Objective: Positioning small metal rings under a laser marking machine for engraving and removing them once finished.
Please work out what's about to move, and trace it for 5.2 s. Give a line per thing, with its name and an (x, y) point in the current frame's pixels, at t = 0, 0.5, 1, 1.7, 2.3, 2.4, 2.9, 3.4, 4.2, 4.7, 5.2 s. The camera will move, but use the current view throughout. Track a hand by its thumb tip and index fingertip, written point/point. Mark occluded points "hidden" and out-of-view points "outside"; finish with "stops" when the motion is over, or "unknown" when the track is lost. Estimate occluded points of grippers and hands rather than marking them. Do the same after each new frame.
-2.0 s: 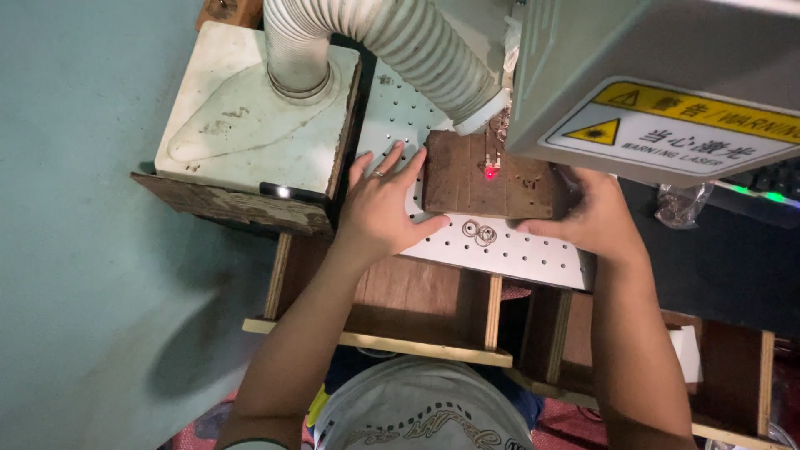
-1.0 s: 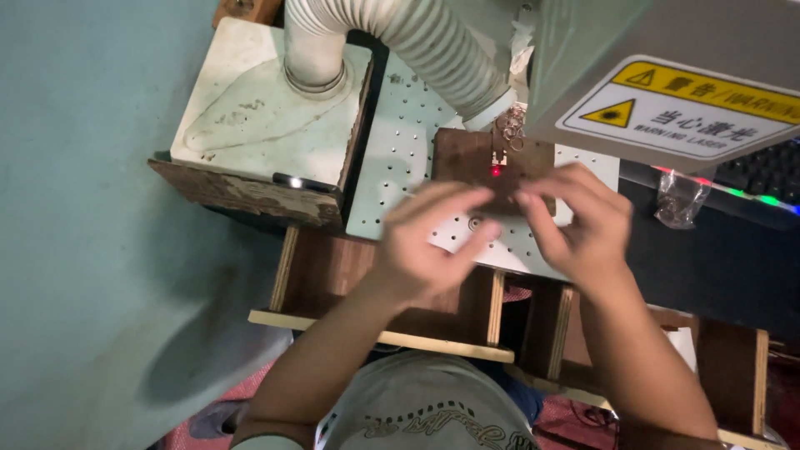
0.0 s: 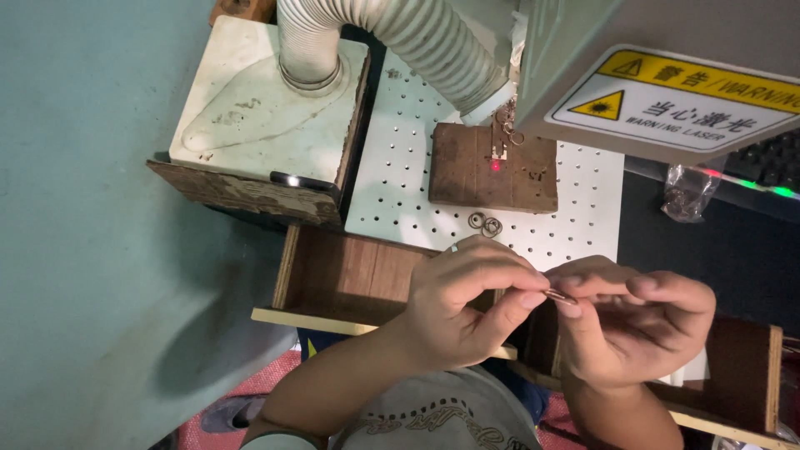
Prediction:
small metal ring: (559, 296) (555, 300) (552, 278) (532, 256) (531, 246) (532, 243) (524, 255) (513, 236) (497, 178) (493, 178) (513, 184)
left hand: (539, 290)/(543, 285) (539, 289)/(550, 281) (544, 303)/(546, 271) (517, 252)/(516, 239) (509, 240)/(513, 240) (513, 246)/(512, 243) (523, 271)/(519, 263) (500, 231)/(511, 227) (488, 175)/(491, 175) (480, 174)/(483, 178) (508, 196)/(506, 189)
right hand: (566, 303)/(643, 293) (548, 301)/(558, 299) (532, 305)/(542, 290) (529, 266)/(553, 259) (532, 252)/(557, 248) (533, 248)/(555, 245) (531, 254)/(554, 247) (512, 244)/(523, 231) (514, 186)/(515, 179) (508, 186)/(516, 181) (503, 195)/(516, 182)

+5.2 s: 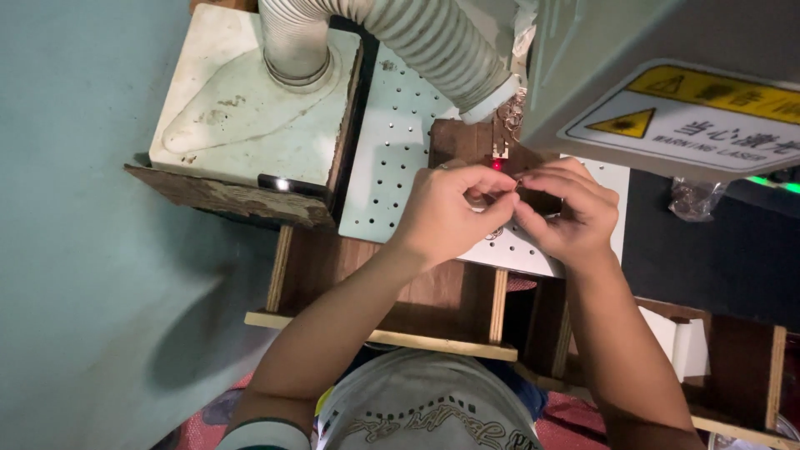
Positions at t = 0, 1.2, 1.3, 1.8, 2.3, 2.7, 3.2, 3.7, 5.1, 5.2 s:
small metal ring: (518, 186) (544, 159) (526, 161) hidden hidden hidden hidden hidden hidden hidden
small metal ring: (494, 227) (494, 227) (494, 227) (494, 227) (494, 227) (492, 228) (549, 206) (529, 220) (499, 165) (499, 164)
left hand: (513, 199)/(511, 191) (481, 173)/(481, 157) (473, 176)/(471, 159) (469, 180)/(467, 164) (467, 180)/(467, 164) (468, 181)/(468, 165) (469, 180)/(469, 165) (523, 228)/(528, 221) (486, 166)/(492, 159) (486, 166)/(490, 158)
right hand: (507, 198)/(521, 184) (556, 168)/(555, 169) (540, 177)/(543, 170) (523, 121)/(509, 109) (502, 243)/(500, 229) (500, 236)/(498, 228) (541, 212)/(549, 198) (535, 221)/(536, 212) (515, 166)/(513, 159) (515, 168)/(514, 163)

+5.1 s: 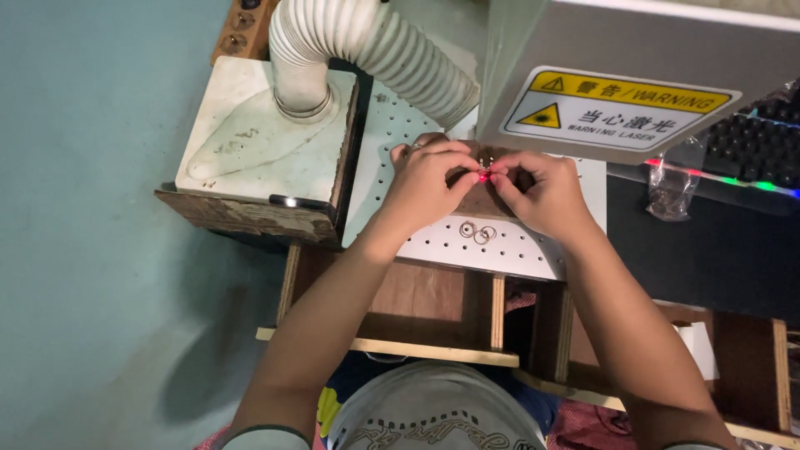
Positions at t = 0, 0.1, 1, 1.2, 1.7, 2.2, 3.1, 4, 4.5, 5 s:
left hand: (473, 178)/(478, 171) (472, 178)/(476, 171) (474, 175)/(476, 170) (474, 175)/(475, 171) (467, 182)/(467, 169) (453, 220)/(423, 149) (453, 221)/(425, 149) (456, 219)/(425, 148) (457, 223)/(424, 145) (455, 211)/(418, 141)
right hand: (498, 176)/(495, 169) (498, 178)/(497, 173) (501, 180)/(493, 175) (501, 182)/(493, 178) (516, 184)/(525, 160) (517, 229)/(538, 159) (517, 226)/(539, 159) (519, 227)/(540, 158) (519, 230)/(542, 162) (535, 205)/(561, 149)

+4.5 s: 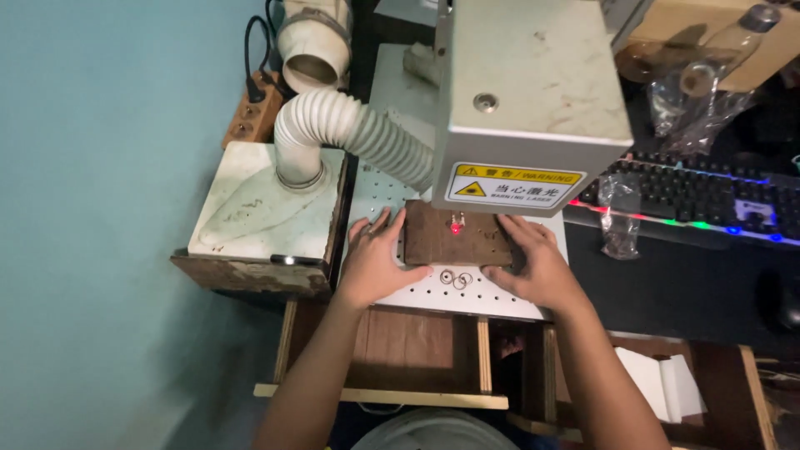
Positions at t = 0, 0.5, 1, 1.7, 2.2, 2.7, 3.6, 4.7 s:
small metal ring: (455, 229) (455, 229) (456, 228) (492, 201) hidden hidden hidden hidden
small metal ring: (465, 278) (465, 278) (465, 278) (459, 263) (454, 249) (454, 241) (456, 230) (452, 231)
left hand: (434, 273)/(402, 209) (430, 263)/(396, 206) (415, 249)/(407, 226) (464, 283)/(461, 291) (446, 248)/(450, 243) (451, 242)/(452, 221) (444, 231)/(446, 224) (428, 242)/(419, 218)
right hand: (490, 277)/(504, 217) (500, 254)/(516, 206) (462, 225)/(464, 224) (498, 200)/(495, 200) (461, 253)/(460, 249) (459, 247)/(459, 244) (469, 234)/(465, 223) (494, 262)/(505, 207)

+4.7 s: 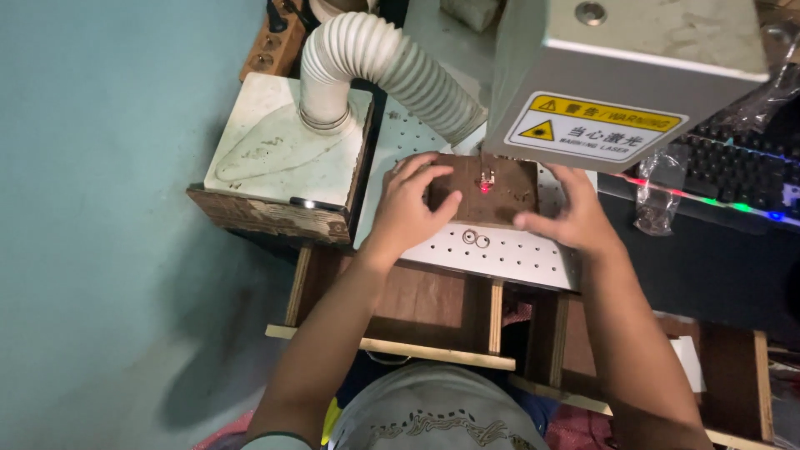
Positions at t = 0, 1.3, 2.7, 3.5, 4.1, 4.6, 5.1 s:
small metal ring: (482, 241) (482, 241) (482, 241) hidden hidden (493, 201) (485, 188)
left hand: (458, 197)/(450, 171) (464, 228)/(431, 160) (464, 230)/(429, 155) (491, 254)/(482, 250) (482, 249)/(474, 256) (485, 208)/(491, 203) (476, 186)/(477, 186)
right hand: (522, 225)/(541, 168) (508, 236)/(522, 177) (521, 232)/(538, 164) (509, 151)/(516, 145) (525, 176)/(524, 168) (503, 205)/(504, 189) (495, 192)/(493, 194)

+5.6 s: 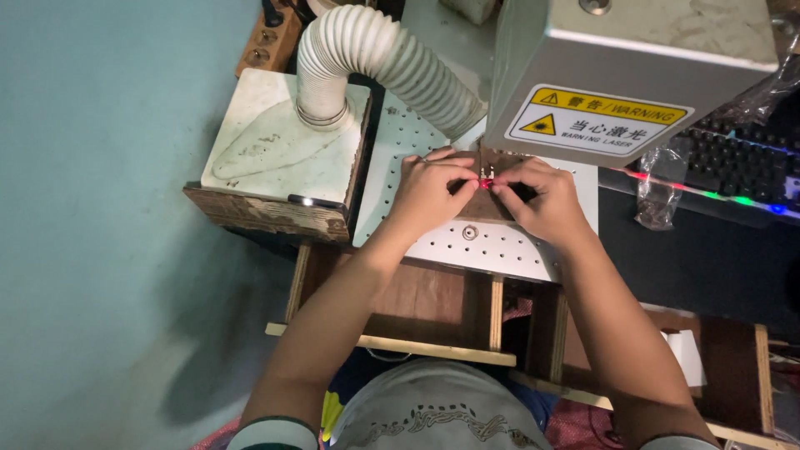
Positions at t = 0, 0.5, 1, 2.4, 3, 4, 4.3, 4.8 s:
left hand: (474, 184)/(477, 179) (475, 183)/(477, 178) (476, 183)/(478, 179) (461, 187)/(452, 149) (462, 185)/(451, 148) (458, 179)/(445, 144) (445, 181)/(437, 155) (475, 236)/(467, 241)
right hand: (497, 185)/(495, 185) (498, 179)/(496, 178) (493, 181)/(491, 177) (530, 176)/(531, 153) (530, 177)/(533, 147) (538, 166)/(541, 152) (528, 168)/(528, 161) (518, 153)/(518, 151)

